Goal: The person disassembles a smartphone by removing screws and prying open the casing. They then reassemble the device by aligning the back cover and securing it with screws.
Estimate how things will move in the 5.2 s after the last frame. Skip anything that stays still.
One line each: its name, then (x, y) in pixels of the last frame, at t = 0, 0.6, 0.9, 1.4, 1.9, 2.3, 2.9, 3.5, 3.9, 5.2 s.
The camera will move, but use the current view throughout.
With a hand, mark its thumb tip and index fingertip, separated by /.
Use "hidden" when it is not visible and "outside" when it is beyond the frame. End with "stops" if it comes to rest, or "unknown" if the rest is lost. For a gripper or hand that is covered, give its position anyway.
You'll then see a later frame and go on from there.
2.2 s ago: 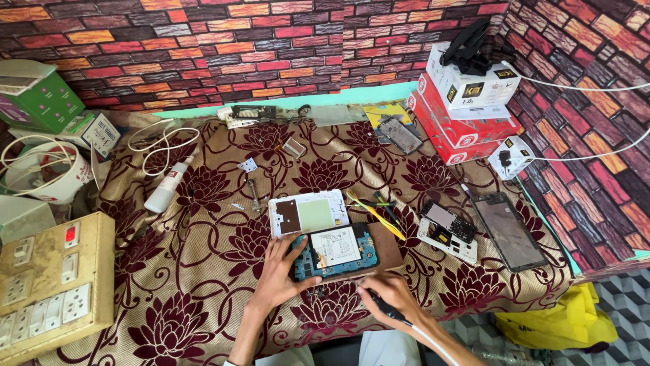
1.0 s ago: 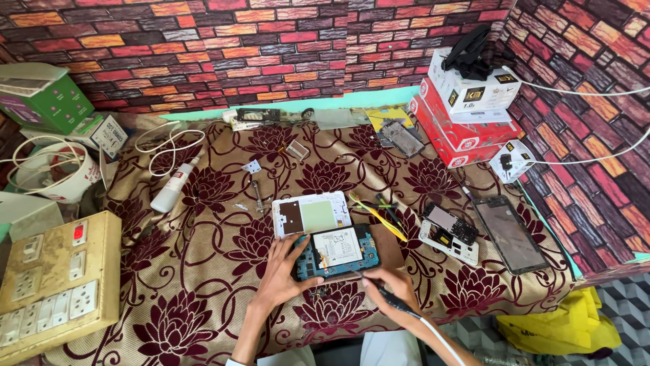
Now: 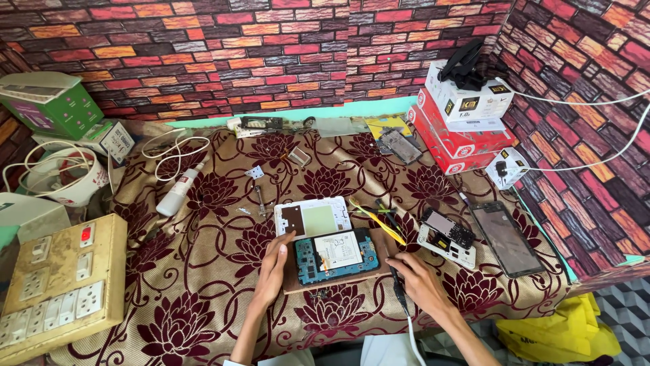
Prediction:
yellow toothbrush: (381, 222) (381, 222) (376, 217) (361, 217) (334, 257) (320, 254) (353, 286) (380, 248) (391, 237) (364, 252)
white tablet back cover: (312, 218) (312, 218) (312, 218) (312, 218) (312, 218) (312, 218) (312, 218) (312, 218) (304, 219) (320, 228)
left hand: (283, 246)/(293, 235) (321, 288)/(303, 233) (321, 292)/(303, 232) (323, 290)/(299, 230) (321, 290)/(285, 227) (321, 290)/(289, 227) (322, 288)/(291, 226) (323, 286)/(304, 234) (269, 231)/(255, 220) (278, 229)/(287, 223)
right hand: (410, 278)/(390, 262) (403, 246)/(401, 233) (397, 233)/(392, 227) (391, 227)/(384, 217) (351, 268)/(350, 263) (354, 281)/(338, 255) (404, 310)/(374, 287) (412, 284)/(400, 253) (416, 263)/(408, 248) (390, 264)/(382, 256)

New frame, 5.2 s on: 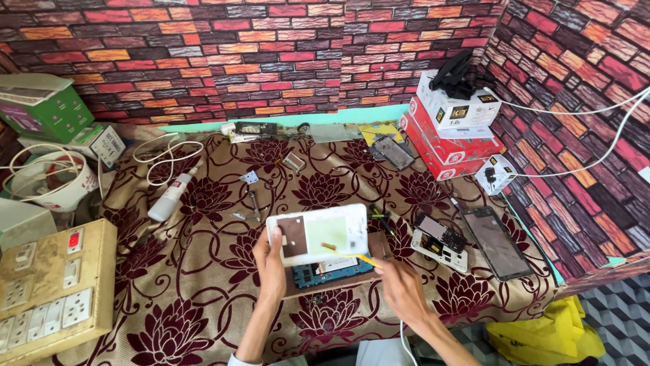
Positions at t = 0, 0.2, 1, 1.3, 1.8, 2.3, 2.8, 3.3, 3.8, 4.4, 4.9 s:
yellow toothbrush: (362, 257) (339, 254) (375, 257) (358, 275) (331, 273) (398, 226) (411, 255) (425, 265) stops
white tablet back cover: (318, 234) (337, 249) (312, 240) (321, 241) (339, 255) (320, 256) (298, 236) (310, 240) (327, 248) (334, 259) (331, 259)
left hand: (277, 234)/(285, 228) (295, 242)/(300, 234) (265, 242)/(274, 237) (276, 245)/(290, 242) (293, 251)/(305, 245) (269, 248)/(278, 241) (251, 247)/(260, 237) (264, 248)/(278, 242) (283, 250)/(290, 236) (302, 276)/(291, 282) (310, 280)/(290, 274)
right hand: (387, 270)/(379, 262) (374, 269)/(364, 260) (402, 274)/(401, 278) (384, 288)/(381, 289) (362, 285)/(355, 281) (417, 245)/(413, 240) (438, 279)/(428, 262) (372, 269)/(371, 245) (367, 258)/(362, 248) (354, 239)/(357, 227) (351, 243)/(353, 227)

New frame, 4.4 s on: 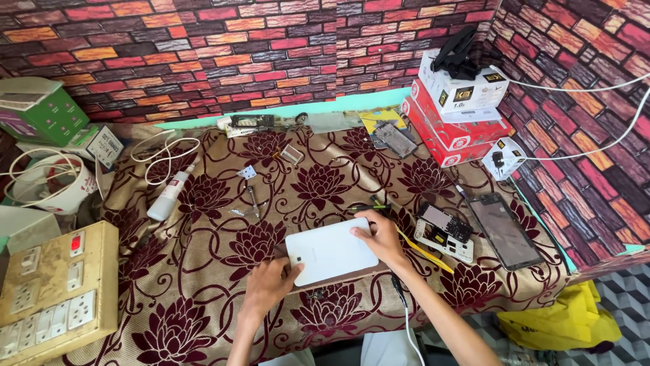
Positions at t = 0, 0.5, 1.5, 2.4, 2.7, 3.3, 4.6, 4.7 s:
white tablet back cover: (331, 251) (329, 251) (319, 242) (314, 237) (311, 235) (315, 236) (318, 240) (317, 240)
left hand: (300, 269)/(290, 275) (308, 273)/(288, 268) (295, 256)/(282, 243) (281, 247)/(276, 260) (276, 245)/(278, 245) (280, 249)/(279, 246) (283, 244)/(287, 245) (283, 244)/(286, 243)
right hand: (351, 230)/(354, 218) (349, 233)/(351, 217) (347, 224)/(342, 208) (345, 221)/(342, 218) (339, 246)/(336, 218) (343, 245)/(340, 231) (352, 224)/(347, 223) (351, 222)/(346, 222)

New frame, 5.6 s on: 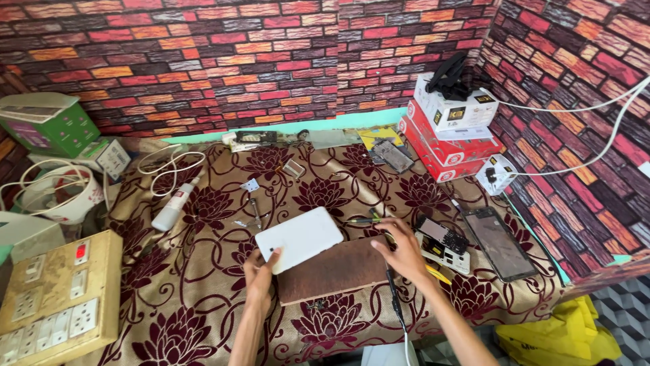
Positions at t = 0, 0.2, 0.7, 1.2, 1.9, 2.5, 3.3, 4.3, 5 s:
black soldering iron with white cord: (393, 292) (393, 292) (393, 292) (393, 292) (393, 292) (393, 292) (402, 299) (363, 307) (377, 299)
white tablet back cover: (299, 239) (294, 231) stops
white keypad phone housing: (444, 254) (444, 254) (428, 250) (432, 249) (343, 289) (319, 268) (330, 259) (322, 260) (322, 257)
left hand: (278, 252)/(262, 250) (276, 243)/(268, 240) (280, 243)/(257, 228) (283, 243)/(260, 223) (331, 284)/(307, 244) (307, 275)/(305, 252) (313, 281)/(309, 252) (314, 281)/(322, 259) (314, 283)/(319, 257)
right hand: (372, 245)/(376, 227) (409, 260)/(409, 237) (423, 264)/(422, 234) (435, 253)/(429, 241) (355, 269)/(350, 269) (388, 272)/(368, 250) (391, 298)/(389, 291) (357, 306)/(355, 299) (371, 297)/(369, 292)

